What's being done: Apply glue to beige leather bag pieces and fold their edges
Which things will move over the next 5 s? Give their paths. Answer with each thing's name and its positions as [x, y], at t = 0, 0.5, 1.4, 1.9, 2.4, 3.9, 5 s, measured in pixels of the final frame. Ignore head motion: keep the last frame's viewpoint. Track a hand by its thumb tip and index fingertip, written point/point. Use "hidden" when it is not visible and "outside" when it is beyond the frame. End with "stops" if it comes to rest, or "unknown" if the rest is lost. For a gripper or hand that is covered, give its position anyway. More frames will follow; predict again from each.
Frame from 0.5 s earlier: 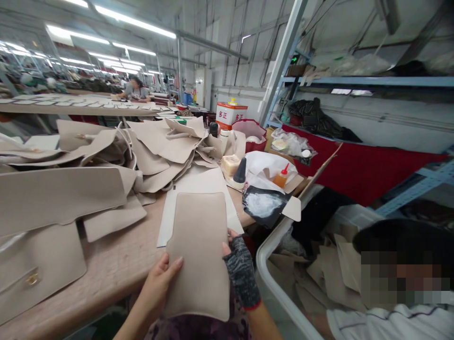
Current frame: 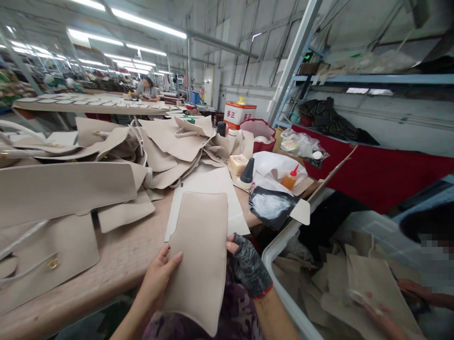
beige leather bag piece: [199, 259] [188, 245] [185, 237] [180, 246] [178, 283] [201, 267] [200, 285]
left hand: [183, 252]/[179, 240] [213, 251]/[198, 259] [207, 263]/[200, 259] [199, 262]/[199, 273] [197, 267]/[194, 278] [170, 254]/[181, 250] [188, 259]/[181, 274]
right hand: [227, 244]/[224, 247] [211, 250]/[212, 256] [206, 253]/[207, 256] [207, 258]/[206, 260] [207, 250]/[205, 236] [225, 229]/[223, 231] [227, 240]/[223, 235]

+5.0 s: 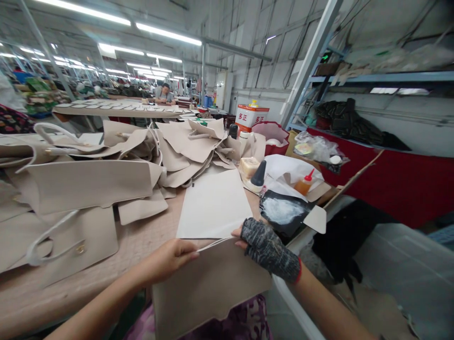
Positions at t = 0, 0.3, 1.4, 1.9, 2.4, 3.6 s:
beige leather bag piece: [211, 281] [215, 282] [224, 326] [244, 333] outside [241, 310]
left hand: [200, 255]/[193, 269] [202, 257]/[191, 268] [250, 281]/[243, 292] [271, 287]/[268, 292] [269, 303]/[266, 311] [251, 282]/[252, 283]

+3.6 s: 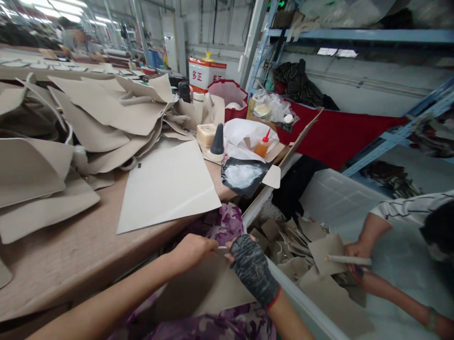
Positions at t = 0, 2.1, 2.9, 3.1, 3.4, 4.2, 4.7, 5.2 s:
beige leather bag piece: hidden hidden [169, 175] [187, 215] [200, 230] [208, 249] [208, 251] [211, 257]
left hand: [212, 255]/[214, 254] [193, 207]/[196, 198] [137, 197]/[145, 187] [166, 249]/[185, 232] [202, 278]/[214, 264] [223, 255]/[212, 259] [222, 250]/[212, 259] [219, 257]/[214, 266]

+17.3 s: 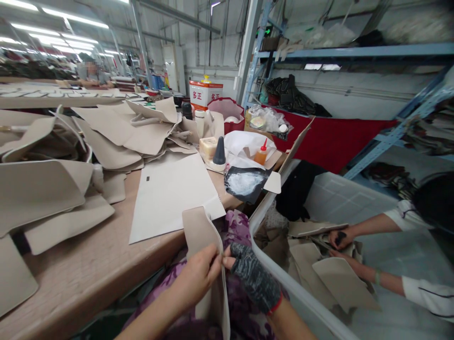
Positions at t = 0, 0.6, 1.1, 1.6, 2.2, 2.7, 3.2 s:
beige leather bag piece: [208, 260] [216, 258] [217, 242] [223, 262] [229, 267] [226, 276] [222, 278]
left hand: [220, 256]/[215, 268] [224, 250]/[222, 266] [233, 247]/[230, 263] [215, 229]/[220, 221] [216, 252]/[217, 259] [218, 257]/[205, 268] [211, 256]/[201, 269]
right hand: [222, 260]/[227, 267] [242, 240]/[238, 232] [243, 261]/[237, 250] [261, 251]/[248, 243] [250, 244]/[245, 239] [256, 247]/[253, 239] [258, 251]/[250, 242]

